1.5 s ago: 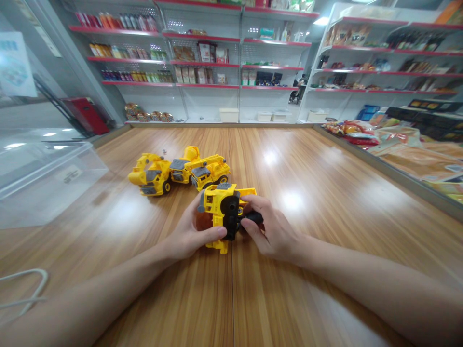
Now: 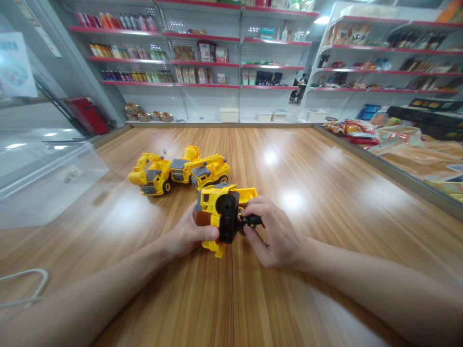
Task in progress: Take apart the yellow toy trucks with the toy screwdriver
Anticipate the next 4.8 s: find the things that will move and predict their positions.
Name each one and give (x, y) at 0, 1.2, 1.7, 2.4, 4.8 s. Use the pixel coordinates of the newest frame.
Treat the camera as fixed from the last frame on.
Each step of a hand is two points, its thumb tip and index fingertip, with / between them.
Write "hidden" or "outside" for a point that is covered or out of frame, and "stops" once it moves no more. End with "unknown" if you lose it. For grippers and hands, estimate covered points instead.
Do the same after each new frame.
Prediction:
yellow toy truck cab: (211, 200) (213, 198) (207, 195) (230, 203) (263, 179)
black toy truck chassis: (228, 217) (227, 217) (224, 213) (245, 224) (265, 204)
flat yellow toy truck plate: (214, 239) (212, 240) (209, 237) (224, 240) (234, 254)
black toy screwdriver: (250, 221) (246, 244) (251, 231) (260, 228) hidden
left hand: (220, 233)/(232, 210) (218, 229)/(231, 211) (215, 226)/(229, 209) (232, 239)/(228, 185) unknown
right hand: (251, 232)/(244, 218) (237, 245)/(232, 229) (238, 236)/(242, 224) (236, 233)/(238, 216) (264, 201)/(260, 196)

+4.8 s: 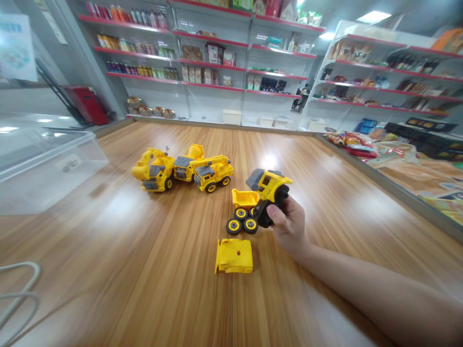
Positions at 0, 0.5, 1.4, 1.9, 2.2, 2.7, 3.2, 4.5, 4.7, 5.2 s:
yellow toy truck cab: (269, 183) (270, 184) (251, 182) (225, 170) (221, 170) (229, 174) (227, 178) (213, 177) stops
black toy truck chassis: (270, 208) (270, 207) (243, 201) (231, 188) (227, 185) (220, 189) (216, 191) stops
black toy screwdriver: hidden hidden (265, 212) (330, 292) (305, 253) (269, 197) (263, 198) (259, 207) (262, 219) (241, 258)
right hand: (270, 205)/(265, 199) (268, 205)/(264, 198) (248, 211)/(245, 207) (340, 339)/(347, 310) outside (255, 203)/(253, 202) (256, 198)/(251, 193) (253, 207)/(251, 208) (250, 220)/(247, 218) (234, 289)/(232, 250)

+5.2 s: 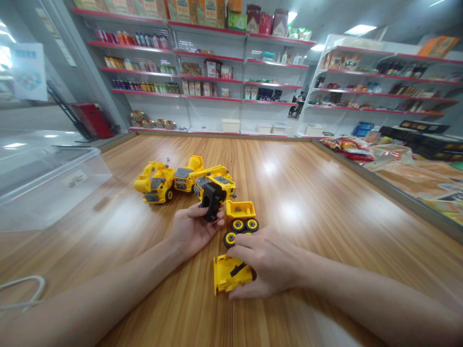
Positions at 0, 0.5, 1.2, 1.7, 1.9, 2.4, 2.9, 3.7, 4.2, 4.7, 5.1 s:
yellow toy truck cab: (210, 187) (210, 187) (210, 187) (228, 185) (234, 187) (241, 210) (210, 200) (217, 207) stops
black toy truck chassis: (212, 202) (212, 202) (212, 202) (218, 201) (226, 203) (235, 236) (225, 215) (232, 223) (231, 225) stops
flat yellow toy truck plate: (232, 274) (256, 192) (263, 208) stops
black toy screwdriver: (239, 268) (273, 200) (267, 204) (273, 204) (265, 219) (263, 229) (261, 223) (252, 221) (253, 223) (254, 227) (254, 230)
left hand: (211, 211)/(216, 203) (211, 211)/(216, 203) (211, 212)/(217, 204) (216, 211)/(221, 204) (226, 216)/(225, 198) (229, 228)/(237, 220) (219, 218)/(230, 205) (228, 225)/(230, 205) (228, 227)/(233, 208) stops
right hand: (233, 301)/(230, 260) (251, 216)/(258, 201) (259, 204)/(267, 204) (258, 200)/(263, 193) (246, 233)/(255, 191) (242, 242)/(248, 201) (251, 229)/(254, 220) (248, 229)/(244, 218) (249, 229)/(243, 222) (249, 231)/(244, 225) (249, 234)/(244, 228)

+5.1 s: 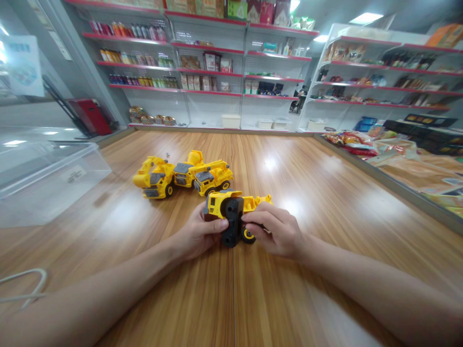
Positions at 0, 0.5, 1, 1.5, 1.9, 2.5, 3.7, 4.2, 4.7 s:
black toy screwdriver: (255, 225) (256, 229) (259, 223) (256, 221) (254, 224) (256, 213) (257, 213) (251, 214) (248, 215)
left hand: (229, 224)/(234, 206) (224, 222)/(236, 209) (225, 224)/(238, 207) (229, 223)/(235, 204) (229, 224)/(236, 205) (231, 222)/(236, 202) (231, 223)/(235, 203) (231, 221)/(236, 204) (234, 223)/(229, 198)
right hand: (250, 229)/(245, 223) (247, 236)/(247, 225) (248, 228)/(249, 219) (249, 226)/(244, 218) (254, 230)/(247, 223) (254, 221)/(250, 202) (255, 218)/(250, 199) (253, 221)/(246, 213) (249, 221)/(248, 226)

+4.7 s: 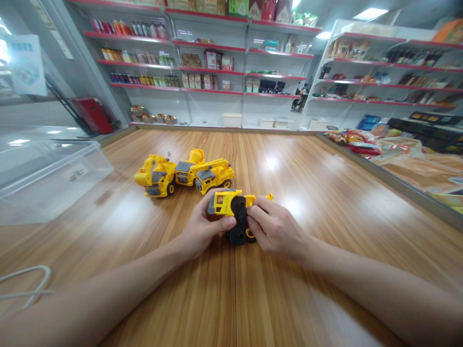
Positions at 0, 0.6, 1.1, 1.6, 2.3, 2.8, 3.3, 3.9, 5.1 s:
yellow toy truck cab: (224, 202) (226, 206) (225, 205) (221, 199) (213, 196) (220, 199) (216, 197) stops
black toy truck chassis: (238, 221) (240, 223) (239, 222) (235, 219) (229, 212) (235, 221) (232, 216) (232, 215) (223, 277)
black toy screwdriver: (250, 214) hidden hidden (251, 216) (251, 218) (252, 236) (256, 230) (261, 204) (253, 291)
left hand: (235, 222)/(231, 196) (237, 224)/(231, 196) (235, 222)/(230, 195) (232, 218)/(230, 198) (225, 210)/(228, 199) (230, 217)/(228, 198) (228, 211)/(225, 197) (228, 208)/(225, 197) (230, 209)/(221, 202)
right hand: (251, 220)/(250, 225) (252, 219)/(251, 225) (252, 221)/(252, 227) (252, 220)/(251, 223) (248, 223)/(242, 214) (246, 237)/(240, 234) (249, 228)/(244, 223) (257, 205)/(251, 197) (252, 274)/(243, 273)

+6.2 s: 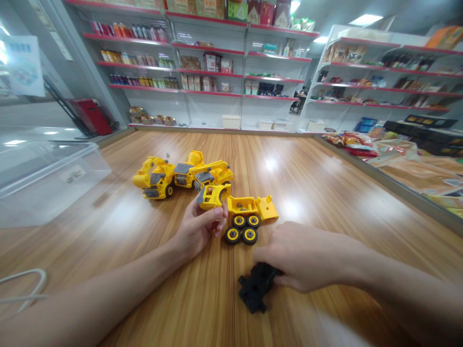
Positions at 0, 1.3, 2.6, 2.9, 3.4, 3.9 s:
yellow toy truck cab: (212, 198) (217, 205) (214, 219) (221, 224) (216, 223) (217, 226)
black toy screwdriver: hidden hidden (263, 227) (259, 232) (259, 234) (256, 235)
left hand: (224, 210)/(220, 210) (210, 203)/(219, 206) (231, 235)/(221, 209) (230, 246)/(231, 209) (228, 243)/(224, 212) (220, 234)/(228, 210)

